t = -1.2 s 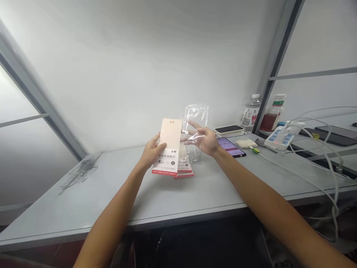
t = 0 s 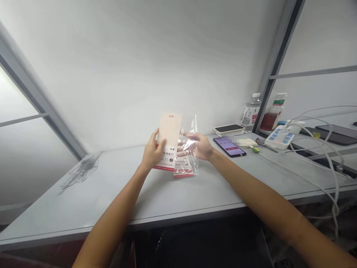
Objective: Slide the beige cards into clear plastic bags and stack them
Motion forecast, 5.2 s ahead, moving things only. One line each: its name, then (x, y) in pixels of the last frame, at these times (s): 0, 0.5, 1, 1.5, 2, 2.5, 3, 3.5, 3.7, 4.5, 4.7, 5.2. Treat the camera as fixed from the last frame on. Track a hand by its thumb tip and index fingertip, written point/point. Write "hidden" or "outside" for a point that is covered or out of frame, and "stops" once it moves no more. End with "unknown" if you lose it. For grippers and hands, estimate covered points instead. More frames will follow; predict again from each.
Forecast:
beige card with red edge: (168, 141) (169, 139) (174, 143) (177, 145) (174, 143) (174, 144) (171, 145) (171, 150) (170, 152) (173, 151) (174, 149) (182, 168)
clear plastic bag: (187, 146) (186, 144) (184, 146) (183, 143) (173, 142) (173, 143) (171, 143) (171, 148) (170, 151) (174, 150) (175, 149) (182, 167)
left hand: (165, 141)/(160, 129) (165, 140)/(159, 128) (168, 142)/(164, 131) (172, 145)/(170, 145) (172, 149)/(170, 151) (169, 146)/(162, 154) (165, 145)/(162, 153) (166, 145)/(162, 155) (166, 146)/(162, 155) (169, 145)/(165, 155) (168, 144)/(164, 156) (166, 155)/(158, 163)
right hand: (188, 137)/(177, 133) (188, 137)/(178, 137) (182, 138)/(175, 141) (184, 134)/(185, 140) (176, 145)/(175, 145) (173, 147)/(173, 151) (171, 147)/(170, 152) (169, 151)/(171, 157) (168, 153)/(172, 159) (172, 147)/(174, 155) (173, 145)/(177, 153) (180, 158)/(189, 161)

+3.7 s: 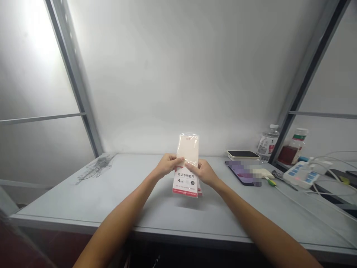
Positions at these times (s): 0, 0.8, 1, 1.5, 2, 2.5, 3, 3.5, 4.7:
beige card with red edge: (187, 165) (190, 164) (191, 163) (194, 183) (194, 183) (192, 181) (186, 173) (189, 166) (190, 168)
clear plastic bag: (187, 164) (191, 163) (191, 163) (194, 182) (194, 182) (192, 180) (187, 173) (189, 165) (190, 168)
left hand: (185, 159)/(179, 166) (188, 159)/(182, 167) (187, 157)/(180, 168) (181, 167)/(172, 173) (183, 174)/(173, 178) (193, 177)/(181, 180) (183, 161)/(182, 164) stops
right hand: (186, 165)/(187, 172) (190, 161)/(190, 168) (191, 159)/(193, 167) (194, 173)/(202, 178) (196, 177)/(205, 181) (194, 175)/(198, 177) (188, 163)/(186, 165) (186, 163)/(184, 165) (188, 165)/(184, 167)

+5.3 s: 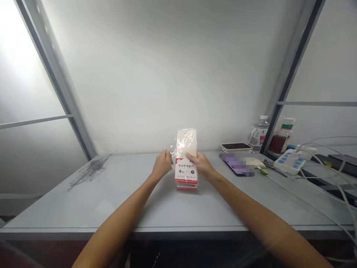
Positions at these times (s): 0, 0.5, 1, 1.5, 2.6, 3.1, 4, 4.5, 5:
beige card with red edge: (186, 156) (188, 156) (182, 159) (159, 170) (161, 167) stops
clear plastic bag: (186, 156) (187, 155) (190, 158) (212, 170) (210, 178) stops
beige card with red edge: (187, 185) (187, 185) (187, 185) (187, 185) (187, 162) (185, 158) (186, 162) (189, 164) (189, 165)
clear plastic bag: (191, 181) (191, 181) (191, 181) (191, 181) (186, 162) (184, 157) (185, 161) (188, 163) (188, 164)
left hand: (170, 153)/(171, 158) (175, 154)/(178, 154) (172, 151)/(171, 158) (153, 167)/(152, 168) (176, 165)/(175, 171) (180, 156)/(175, 165) stops
right hand: (185, 153)/(184, 155) (187, 152)/(184, 154) (188, 152)/(188, 158) (209, 163)/(211, 164) (190, 159)/(195, 166) (185, 157)/(184, 161) (182, 160)/(184, 169) stops

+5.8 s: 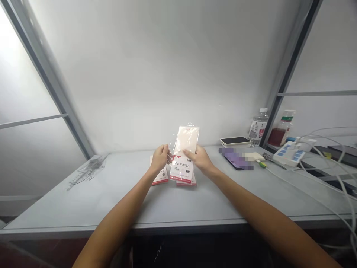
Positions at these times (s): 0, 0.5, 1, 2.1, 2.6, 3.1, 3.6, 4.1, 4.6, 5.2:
beige card with red edge: (185, 155) (187, 158) (169, 152) (156, 164) stops
clear plastic bag: (184, 154) (188, 157) (190, 154) (210, 172) stops
beige card with red edge: (187, 184) (187, 184) (187, 184) (187, 184) (184, 168) (183, 153) (184, 160) (186, 160) (187, 154) (188, 154)
clear plastic bag: (188, 180) (188, 180) (188, 180) (188, 180) (184, 167) (183, 152) (185, 160) (186, 159) (187, 154) (190, 154)
left hand: (168, 145)/(168, 153) (176, 154)/(178, 156) (163, 144)/(162, 151) (177, 161)/(167, 166) (177, 171)/(174, 174) (178, 155)/(174, 162) (177, 157)/(177, 163) (178, 156)/(178, 163) (169, 148)/(169, 156) (175, 150)/(176, 154)
right hand: (183, 150)/(184, 148) (184, 152)/(183, 147) (193, 146)/(193, 148) (191, 156)/(195, 158) (184, 167)/(189, 170) (184, 155)/(184, 158) (181, 158)/(179, 161) (181, 159)/(181, 163) (182, 152)/(182, 154) (183, 151)/(182, 151)

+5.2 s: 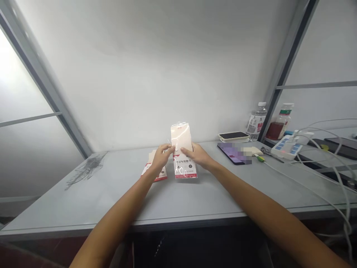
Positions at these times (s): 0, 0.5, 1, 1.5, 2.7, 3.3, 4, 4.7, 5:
beige card with red edge: (184, 151) (165, 151) (159, 163) (160, 163) (173, 157) (173, 155) (171, 156) (176, 160) (174, 155)
clear plastic bag: (184, 151) (197, 148) (206, 162) (206, 160) (196, 138) (192, 147) (197, 141) (189, 151) (188, 153)
left hand: (173, 147)/(173, 151) (160, 144)/(158, 149) (159, 159)/(152, 161) (165, 162)/(155, 163) (175, 157)/(168, 137) (175, 155)/(168, 135) (173, 156)/(168, 137) (179, 157)/(174, 139) (176, 149)/(171, 142)
right hand: (181, 148)/(180, 148) (195, 143)/(196, 146) (199, 152)/(206, 154) (199, 152)/(204, 153) (197, 134)/(192, 132) (186, 145)/(185, 141) (194, 137)/(193, 136) (183, 149)/(183, 149) (182, 149)/(182, 148)

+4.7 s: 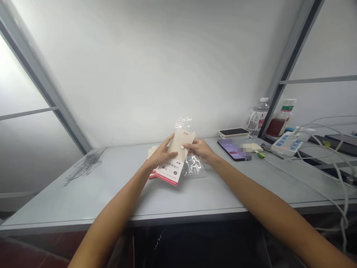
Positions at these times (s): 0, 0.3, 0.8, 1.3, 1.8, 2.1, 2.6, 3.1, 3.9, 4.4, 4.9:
beige card with red edge: (176, 156) (173, 151) (171, 149) (175, 154) (171, 148) (166, 145) (168, 144) (167, 142) (173, 138) stops
clear plastic bag: (189, 147) (188, 149) (187, 152) (186, 151) (185, 151) (184, 147) (181, 146) (181, 143) (187, 139) (189, 144) (186, 141)
left hand: (179, 153)/(173, 135) (175, 145)/(170, 138) (171, 142)/(167, 137) (182, 152)/(173, 138) (173, 143)/(165, 133) (166, 139)/(159, 130) (166, 139)/(160, 128) (166, 139)/(161, 127) (177, 146)/(172, 142) (177, 147)/(174, 139) (176, 145)/(171, 142)
right hand: (183, 145)/(182, 145) (182, 145)/(181, 144) (182, 146)/(181, 144) (179, 149)/(181, 148) (180, 148)/(179, 144) (177, 154)/(175, 147) (177, 154)/(177, 150) (177, 154)/(178, 151) (180, 147)/(181, 144) (183, 146)/(183, 142) (180, 148)/(180, 146)

